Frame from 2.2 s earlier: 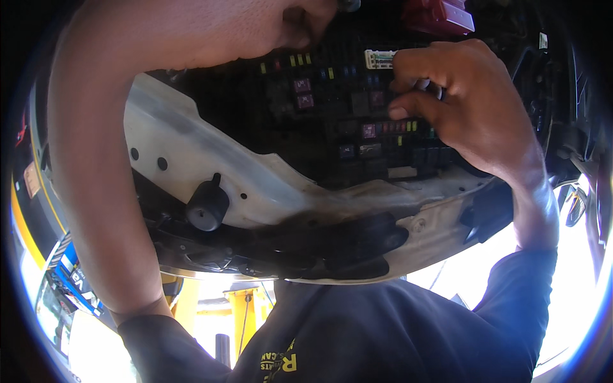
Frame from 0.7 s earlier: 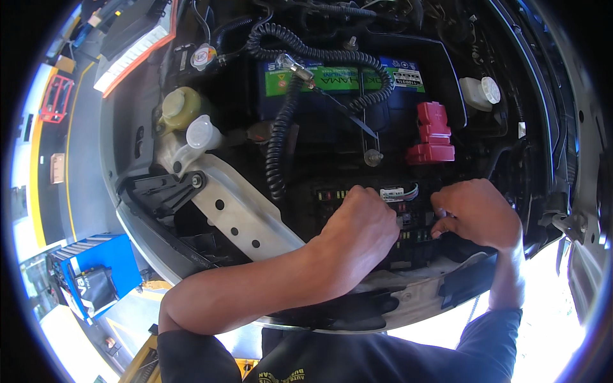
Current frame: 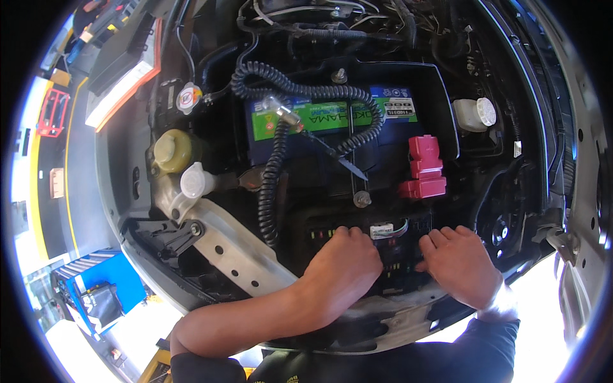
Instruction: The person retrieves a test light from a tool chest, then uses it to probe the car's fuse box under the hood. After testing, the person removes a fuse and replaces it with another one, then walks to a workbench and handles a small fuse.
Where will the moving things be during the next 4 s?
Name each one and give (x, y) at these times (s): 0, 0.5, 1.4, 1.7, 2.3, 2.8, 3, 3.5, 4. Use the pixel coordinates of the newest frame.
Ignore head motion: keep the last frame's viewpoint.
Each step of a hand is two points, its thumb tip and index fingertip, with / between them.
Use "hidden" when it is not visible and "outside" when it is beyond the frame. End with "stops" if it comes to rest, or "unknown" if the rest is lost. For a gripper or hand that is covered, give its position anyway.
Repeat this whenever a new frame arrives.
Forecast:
left hand: (353, 269)/(350, 263) (346, 273)/(347, 263) (388, 276)/(400, 256) (386, 279)/(397, 257) (376, 281)/(389, 264) (369, 279)/(386, 261) (369, 279)/(386, 261) (374, 281)/(385, 262) (374, 282)/(385, 262)

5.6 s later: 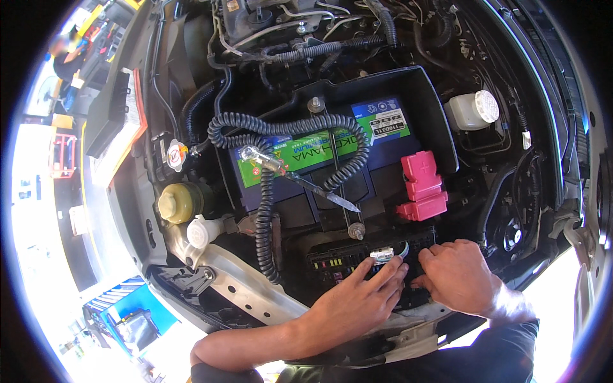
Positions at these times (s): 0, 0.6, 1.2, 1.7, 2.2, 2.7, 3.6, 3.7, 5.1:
right hand: (420, 282)/(433, 267) (419, 287)/(434, 272) (427, 276)/(433, 260) (433, 266)/(438, 254) (432, 272)/(439, 255) (440, 269)/(445, 245) (257, 361)/(263, 360) (239, 366)/(244, 364) (124, 259)/(137, 263)

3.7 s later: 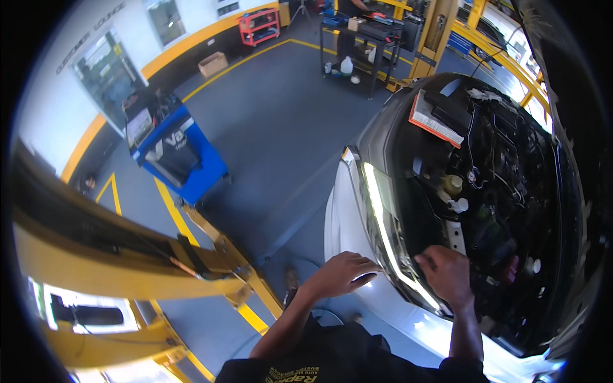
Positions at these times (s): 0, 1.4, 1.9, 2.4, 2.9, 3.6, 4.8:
left hand: (374, 277)/(380, 270) (303, 116)/(309, 119) (300, 79)/(302, 85) (285, 38)/(286, 42) (274, 16)/(275, 18) (288, 5)/(288, 6) outside
right hand: (421, 261)/(430, 261) (321, 129)/(321, 143) (312, 100)/(310, 108) (296, 50)/(298, 54) (277, 15)/(279, 16) (298, 5)/(299, 6) outside

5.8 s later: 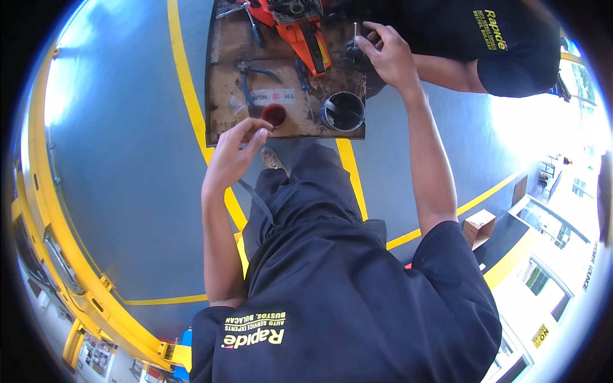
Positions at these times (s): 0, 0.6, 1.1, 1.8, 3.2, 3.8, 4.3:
white zip tie: (355, 36) (352, 32) (352, 38) hidden (336, 35) (336, 19) (331, 19)
left hand: (266, 131)/(268, 129) (292, 66)/(296, 67) (296, 54)/(300, 53) (291, 45)/(295, 41) (311, 41)/(307, 34) (288, 37)/(303, 36) (279, 44)/(297, 39)
right hand: (358, 39)/(366, 24) (346, 29)/(352, 33) (352, 37)/(358, 35) (335, 7)/(340, 13) (343, 36)/(342, 33) (339, 15)/(341, 16) (333, 15)/(333, 18)

